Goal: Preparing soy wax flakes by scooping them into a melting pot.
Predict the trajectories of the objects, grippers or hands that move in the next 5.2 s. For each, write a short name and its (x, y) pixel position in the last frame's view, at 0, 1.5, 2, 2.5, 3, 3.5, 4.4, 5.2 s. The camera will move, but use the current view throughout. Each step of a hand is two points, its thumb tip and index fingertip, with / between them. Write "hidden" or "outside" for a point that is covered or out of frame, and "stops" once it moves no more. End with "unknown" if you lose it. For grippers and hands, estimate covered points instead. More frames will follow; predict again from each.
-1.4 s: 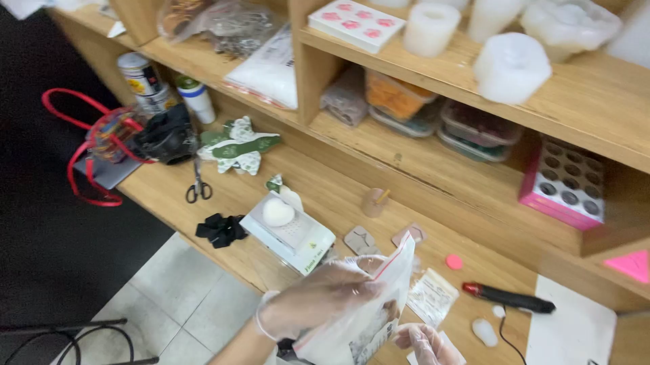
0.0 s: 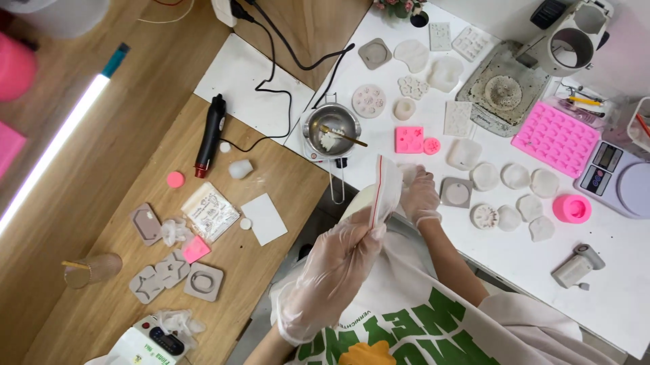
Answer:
clear zip bag of soy wax flakes: (372, 201) (404, 104) (402, 100) (407, 100) (406, 110) stops
small pink square silicone mold: (409, 140) (414, 110) (413, 105) (420, 107) stops
left hand: (381, 235)/(373, 252) (407, 106)/(410, 114) (409, 107)/(404, 119) (406, 107)/(406, 114) (409, 109)/(409, 119) (406, 108)/(409, 118) (412, 124)/(402, 127) (412, 119)/(406, 128)
right hand: (403, 187)/(424, 167) (409, 121)/(432, 106) (411, 116)/(420, 84) (438, 111)/(436, 107) (405, 131)/(413, 115) (403, 142)/(413, 121) (409, 137)/(411, 121) (407, 137)/(405, 138)

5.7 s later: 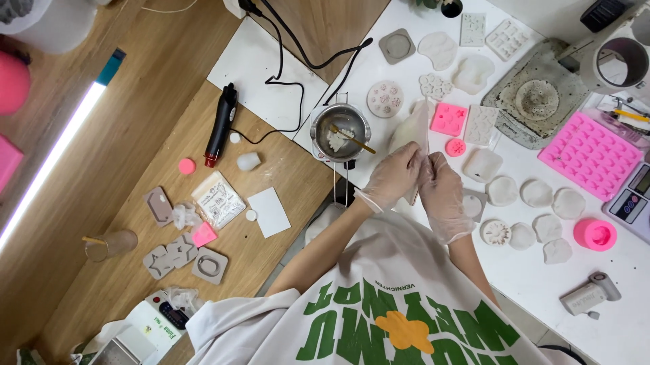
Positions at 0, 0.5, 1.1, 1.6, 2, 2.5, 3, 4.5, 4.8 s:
clear zip bag of soy wax flakes: (414, 137) (414, 137) (419, 155) (414, 153) (401, 158) (407, 161) stops
long gold spoon: (354, 141) (354, 141) (354, 141) (354, 141) (354, 141) (344, 133) (362, 93) (430, 147) (430, 141)
left hand: (419, 157)/(420, 156) (422, 153)/(418, 162) (378, 142)/(389, 141) (383, 146)/(378, 156) (412, 196)/(395, 184) (402, 229)/(390, 225) (374, 195)/(357, 183) (359, 185)/(351, 157) (416, 197)/(400, 183)
right hand: (426, 162)/(424, 169) (428, 152)/(420, 166) (467, 149)/(462, 160) (465, 152)/(466, 155) (380, 120)/(386, 112) (365, 144)/(370, 138) (393, 103)/(389, 91) (442, 144)/(443, 139) (438, 145)/(436, 136)

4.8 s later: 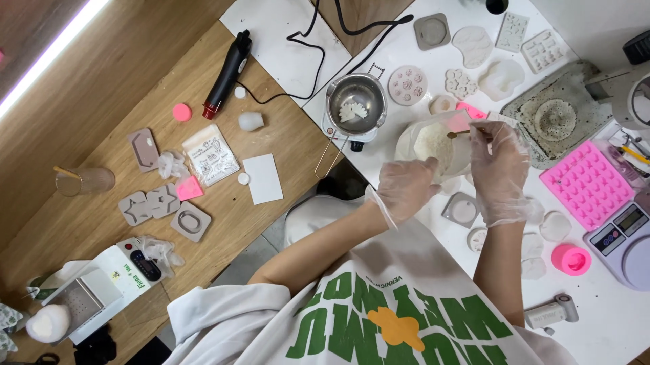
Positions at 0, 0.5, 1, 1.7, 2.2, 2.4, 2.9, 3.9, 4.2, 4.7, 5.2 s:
clear zip bag of soy wax flakes: (435, 147) (414, 146) (405, 150) (418, 152) (417, 149) (415, 150) (405, 154) (402, 154) (408, 158) stops
long gold spoon: (467, 132) (437, 130) (418, 134) (437, 132) (451, 129) (443, 107) (371, 88) (412, 141) (423, 140) (442, 141) (445, 109)
left hand: (435, 187)/(422, 170) (381, 157)/(379, 165) (389, 162)/(378, 166) (400, 172)/(401, 130) (389, 175)/(383, 123) (385, 173)/(381, 130) (389, 173)/(385, 135) (385, 164)/(401, 140) (389, 169)/(409, 142) (390, 166)/(401, 136) (379, 170)/(387, 139)
right hand: (474, 137)/(475, 128) (444, 127)/(446, 123) (427, 128)/(427, 127) (459, 117)/(454, 123) (488, 109)/(483, 111) (484, 83)/(482, 81) (381, 80)/(380, 82) (424, 135)/(420, 135) (442, 130)/(433, 133) (477, 123)/(468, 129) (489, 84)/(479, 90)

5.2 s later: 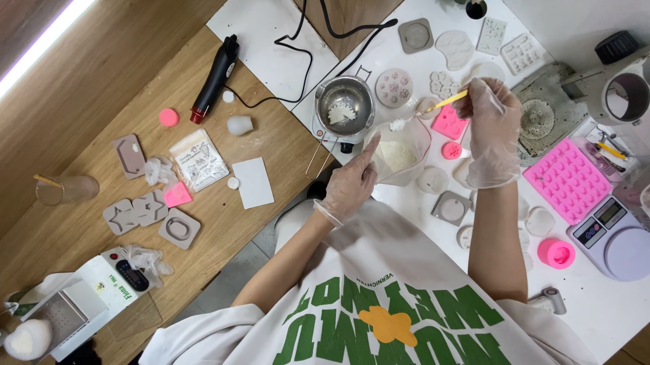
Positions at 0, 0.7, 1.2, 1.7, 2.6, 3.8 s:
long gold spoon: (435, 106) (381, 98) (422, 145) (415, 148) (437, 129) (432, 143)
left hand: (371, 169)/(378, 138) (370, 169)/(379, 140) (379, 172)/(392, 137) (382, 172)/(394, 138) (375, 168)/(380, 132) (378, 169)/(384, 133)
right hand: (476, 81)/(466, 87) (407, 88)/(401, 87) (442, 143)/(443, 141) (434, 135)/(428, 134) (476, 115)/(468, 116) (466, 132)/(458, 134)

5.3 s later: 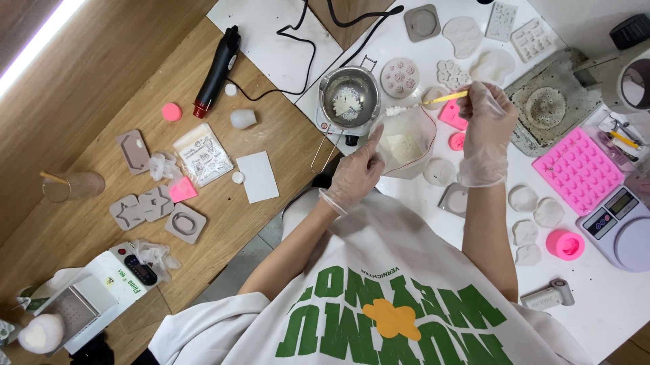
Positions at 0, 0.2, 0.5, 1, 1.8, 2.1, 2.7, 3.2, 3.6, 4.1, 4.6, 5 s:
long gold spoon: (435, 100) (403, 87) (381, 96) (436, 135) (425, 138) (436, 138) (407, 93) (391, 94) (431, 138) (421, 145) (436, 139) (440, 113)
left hand: (379, 161)/(383, 128) (380, 163)/(384, 129) (382, 163)/(387, 132) (383, 162)/(389, 126) (386, 165)/(395, 130) (385, 165)/(391, 129) (386, 166)/(390, 133) (386, 166)/(390, 134) (390, 167)/(395, 129) (395, 172)/(406, 138) (384, 168)/(386, 131) (386, 169)/(388, 134)
right hand: (473, 87)/(467, 88) (439, 71)/(432, 69) (391, 95)/(391, 91) (468, 126)/(463, 126) (458, 132)/(448, 132) (476, 128)/(469, 129) (450, 77)/(442, 75) (417, 91)/(412, 88) (455, 134)/(455, 133) (443, 132)/(436, 133) (479, 127)/(471, 129) (483, 98)/(474, 100)

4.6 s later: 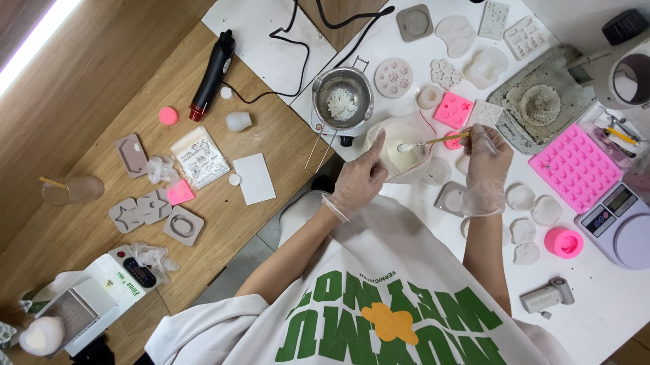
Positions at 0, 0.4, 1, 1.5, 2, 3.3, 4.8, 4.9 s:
clear zip bag of soy wax flakes: (404, 147) (405, 151) (394, 160) (405, 154) (403, 150) stops
long gold spoon: (435, 140) (438, 115) (373, 93) (451, 131) (420, 141) (433, 142) (414, 143) (410, 144)
right hand: (477, 128)/(469, 130) (481, 100)/(472, 101) (378, 96)/(380, 88) (500, 120)/(493, 119) (438, 140)/(438, 138) (473, 140)/(466, 139) (427, 139)/(430, 137) (427, 140)/(429, 137)

